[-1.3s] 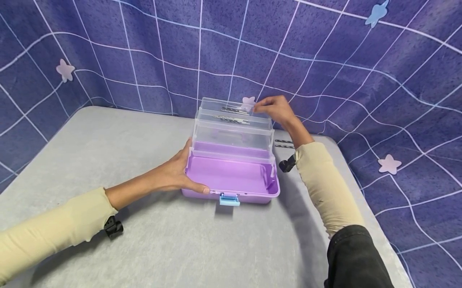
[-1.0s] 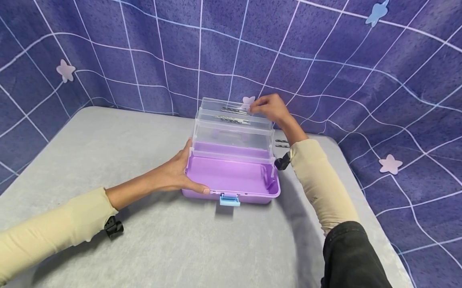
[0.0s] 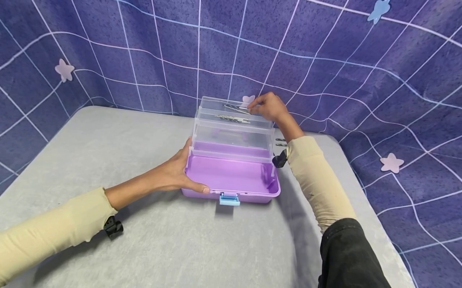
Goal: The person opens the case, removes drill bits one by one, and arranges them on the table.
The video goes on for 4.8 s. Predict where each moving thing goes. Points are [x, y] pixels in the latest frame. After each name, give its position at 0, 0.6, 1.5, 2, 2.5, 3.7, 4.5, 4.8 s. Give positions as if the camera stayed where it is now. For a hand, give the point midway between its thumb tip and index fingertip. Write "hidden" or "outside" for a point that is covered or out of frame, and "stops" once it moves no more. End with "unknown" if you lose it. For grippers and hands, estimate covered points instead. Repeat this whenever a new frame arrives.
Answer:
silver twist drill bit: [236, 108] [236, 108] [242, 106] [250, 109] [260, 115] [287, 124] [288, 146] [289, 150]
right hand: [244, 109] [243, 110] [251, 110] [259, 113] [270, 119] [295, 128] [295, 149] [295, 150]

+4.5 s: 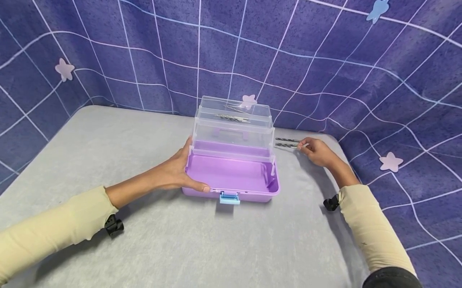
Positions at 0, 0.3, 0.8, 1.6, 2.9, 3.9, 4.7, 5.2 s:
thin silver drill bit: [237, 108] [237, 108] [237, 108] [237, 108] [237, 108] [237, 108] [250, 104] [264, 108]
right hand: [295, 148] [295, 150] [295, 150] [285, 133] [251, 106] [245, 112] [260, 107] [273, 111]

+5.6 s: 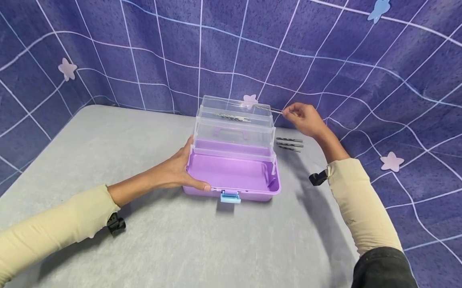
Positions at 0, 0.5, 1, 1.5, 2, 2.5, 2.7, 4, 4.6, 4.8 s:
thin silver drill bit: [270, 110] [273, 111] [279, 113] [289, 121] [293, 134] [290, 151] stops
right hand: [279, 114] [282, 116] [288, 118] [297, 125] [302, 139] [298, 151] [297, 154] [298, 147] [288, 132] [284, 126]

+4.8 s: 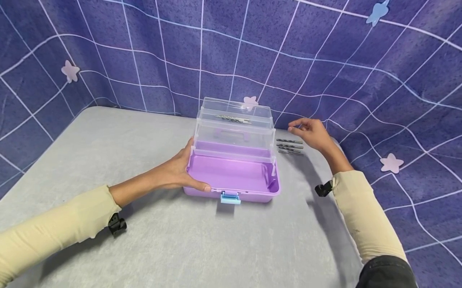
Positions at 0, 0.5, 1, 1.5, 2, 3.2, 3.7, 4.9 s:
thin silver drill bit: hidden [238, 120] [238, 120] [238, 120] [238, 120] [251, 116] [260, 120] [288, 127]
right hand: [284, 128] [273, 117] [255, 117] [244, 120] [246, 120] [260, 119] [269, 123] [297, 132]

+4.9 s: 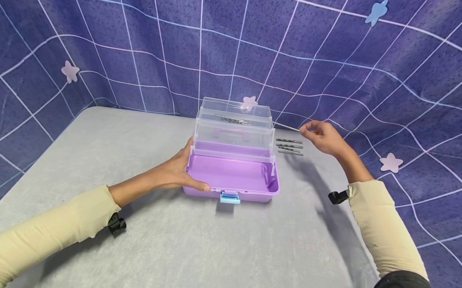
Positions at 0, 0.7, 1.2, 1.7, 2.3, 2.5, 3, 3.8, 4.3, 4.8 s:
thin silver drill bit: [287, 126] [294, 146] [291, 157] stops
right hand: [296, 132] [302, 149] [299, 158] [299, 159] [299, 155] [296, 149] [286, 135] [266, 120] [252, 119] [238, 120]

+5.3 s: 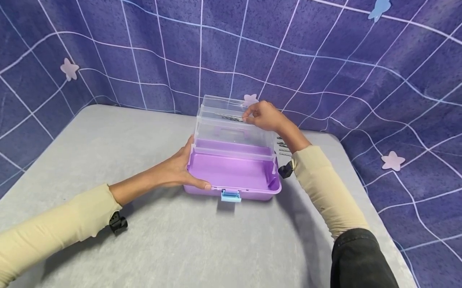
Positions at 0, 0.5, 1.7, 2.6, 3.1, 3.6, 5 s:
thin silver drill bit: [232, 118] [233, 118] [246, 115] [280, 126] [292, 140] [290, 159] [291, 159]
right hand: [239, 120] [237, 120] [254, 118] [288, 130] [300, 143] [296, 160] [280, 137]

